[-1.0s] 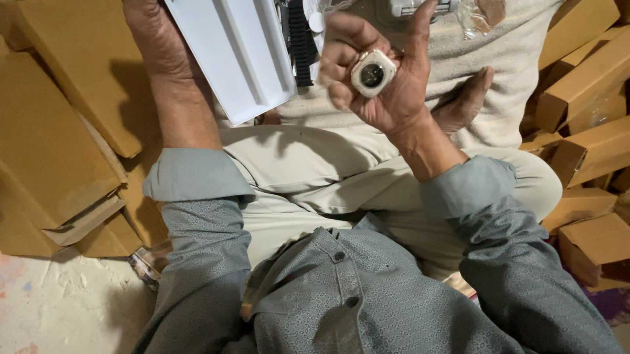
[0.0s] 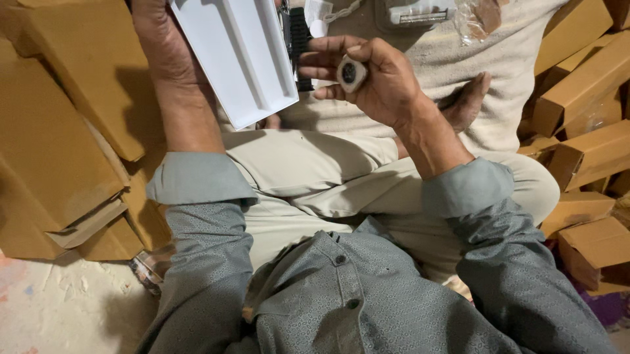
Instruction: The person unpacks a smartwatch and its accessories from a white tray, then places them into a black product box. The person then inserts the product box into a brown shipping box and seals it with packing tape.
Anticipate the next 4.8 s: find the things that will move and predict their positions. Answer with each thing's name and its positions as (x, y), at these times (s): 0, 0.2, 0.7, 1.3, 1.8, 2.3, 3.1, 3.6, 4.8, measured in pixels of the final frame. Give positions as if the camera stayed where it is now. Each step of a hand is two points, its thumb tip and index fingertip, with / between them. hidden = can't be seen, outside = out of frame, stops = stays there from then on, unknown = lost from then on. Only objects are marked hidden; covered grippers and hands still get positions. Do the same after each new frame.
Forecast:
white tray: (239, 51) (243, 48) (238, 45) (239, 45) (235, 38) (278, 45) (345, 89) (334, 68) (298, 25)
smartwatch body: (351, 73) (350, 70) (371, 61) (365, 68) (345, 72) (368, 39) (348, 31) (329, 10) outside
left hand: outside outside outside outside outside outside (329, 16)/(362, 31) outside/(331, 1) outside
right hand: (357, 52)/(322, 47) (354, 38)/(325, 37) (398, 5)/(361, 43) (376, 32)/(319, 29) (346, 47)/(318, 57) (376, 24)/(363, 13) (358, 29)/(369, 17) (338, 51)/(349, 30) (329, 59)/(327, 50)

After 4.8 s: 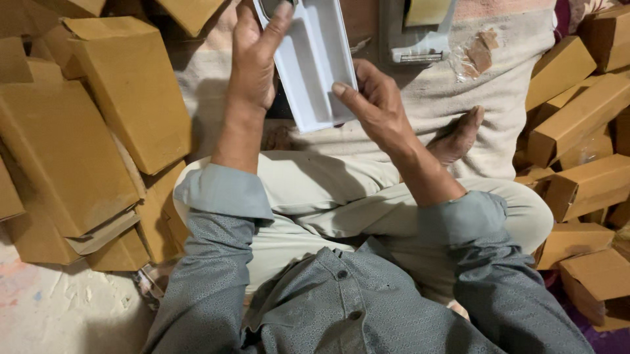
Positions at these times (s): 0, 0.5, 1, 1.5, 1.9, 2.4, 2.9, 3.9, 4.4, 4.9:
white tray: (311, 57) (321, 54) (258, 47) (264, 49) (269, 48) (271, 45) (274, 42) (337, 46) (299, 47) (293, 46)
smartwatch body: (275, 6) (296, 3) hidden hidden hidden hidden hidden (305, 6) hidden hidden
white charging cable: (342, 51) (342, 51) (342, 51) (342, 51) (342, 51) (362, 45) (330, 55) (318, 66) (292, 53) (290, 47)
black ribbed watch strap: (313, 57) (313, 57) (313, 57) (313, 57) (312, 88) (311, 101) (311, 101) (311, 101) (311, 101) (327, 85)
left hand: (285, 12)/outside (310, 28)/(318, 26) (195, 9)/(200, 6) (194, 20)/(196, 11) (199, 15)/(203, 14) unknown
right hand: (337, 86)/(335, 78) (342, 82)/(337, 75) (345, 81)/(350, 80) (309, 92)/(330, 74) (327, 95)/(338, 88) (365, 67)/(373, 54) (342, 68)/(348, 61) (323, 86)/(334, 78) (368, 52)/(370, 56) (338, 104)/(354, 90)

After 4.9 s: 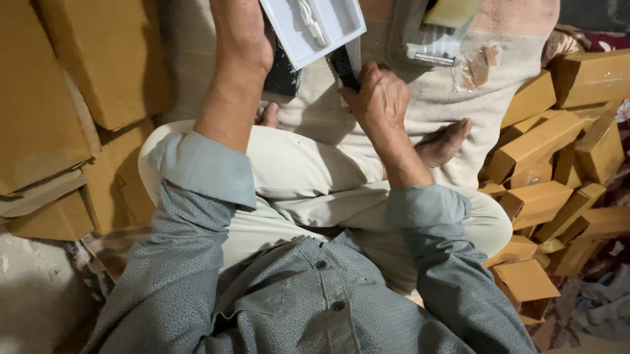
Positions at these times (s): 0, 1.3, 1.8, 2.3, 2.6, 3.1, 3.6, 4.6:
white tray: (313, 18) hidden (311, 16) (318, 20) (352, 44) (340, 39) (303, 21) (311, 18)
white charging cable: (308, 18) hidden (306, 16) (310, 22) (342, 67) (332, 53) (298, 21) (303, 22)
black ribbed watch strap: (345, 69) (341, 56) (330, 61) (396, 41) (370, 44) (356, 37) (327, 14) (330, 17)
black watch strap with buckle: (333, 71) (333, 71) (333, 71) (333, 71) (336, 67) (339, 61) (342, 56) (383, 29)
right hand: (344, 92)/(364, 81) (337, 62)/(343, 74) (343, 62)/(340, 48) (411, 46)/(416, 45) (382, 47)/(391, 59) (376, 48)/(359, 33) (362, 51)/(355, 44) (386, 40)/(396, 34)

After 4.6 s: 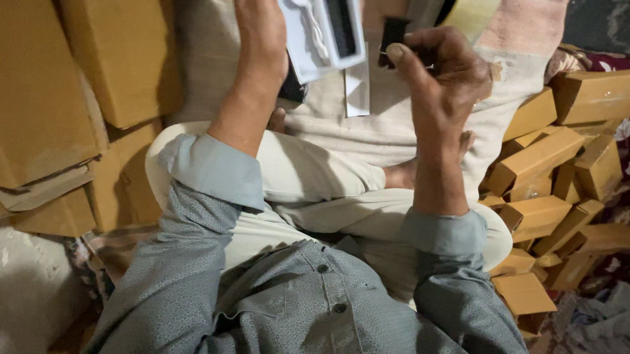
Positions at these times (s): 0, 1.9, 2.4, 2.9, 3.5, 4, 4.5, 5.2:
white tray: (323, 26) hidden hidden (314, 19) (363, 46) (338, 27) (244, 6) (290, 15)
white charging cable: (315, 29) hidden hidden (303, 22) hidden hidden hidden hidden
black watch strap with buckle: (394, 39) hidden hidden (329, 19) (390, 32) (362, 35) (341, 25) (315, 12)
white instruction leaflet: (357, 87) (363, 50) (357, 66) (386, 41) (363, 61) (339, 31) (249, 3) (278, 17)
black ULTRA product box: (293, 87) (293, 87) (293, 87) (293, 87) (293, 87) (293, 87) (289, 47) (375, 64)
right hand: (397, 51)/(408, 45) (354, 72)/(374, 53) (360, 72)/(378, 54) (412, 47)/(419, 31) (374, 55)/(388, 55) (407, 38)/(411, 25) (293, 51)/(334, 24) (411, 70)/(411, 57)

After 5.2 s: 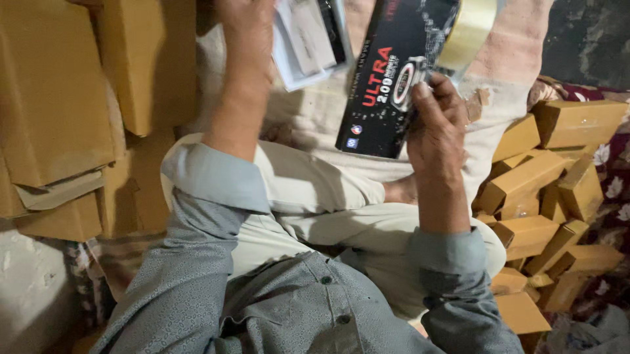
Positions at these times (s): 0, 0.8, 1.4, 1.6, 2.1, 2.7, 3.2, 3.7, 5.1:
white tray: (307, 33) (357, 36) hidden hidden hidden hidden hidden hidden hidden
black ULTRA product box: (394, 77) (391, 76) (384, 64) (367, 33) (395, 26) (363, 67) (363, 84) (359, 98) (447, 100)
brown shipping box: (148, 57) (148, 57) (148, 57) (148, 57) (148, 57) (148, 57) (148, 57) (127, 66) (403, 85)
left hand: outside (363, 34)/(377, 47) (365, 30)/(367, 25) outside (378, 36)/(355, 47) (351, 16)/(336, 36) (366, 43)/(348, 48) outside (387, 51)/(377, 15)
right hand: (423, 84)/(422, 73) (415, 84)/(409, 72) (385, 90)/(405, 61) (381, 90)/(382, 65) (401, 80)/(394, 67) (365, 92)/(360, 89) (379, 80)/(376, 68) (370, 90)/(382, 70) (426, 88)/(456, 43)

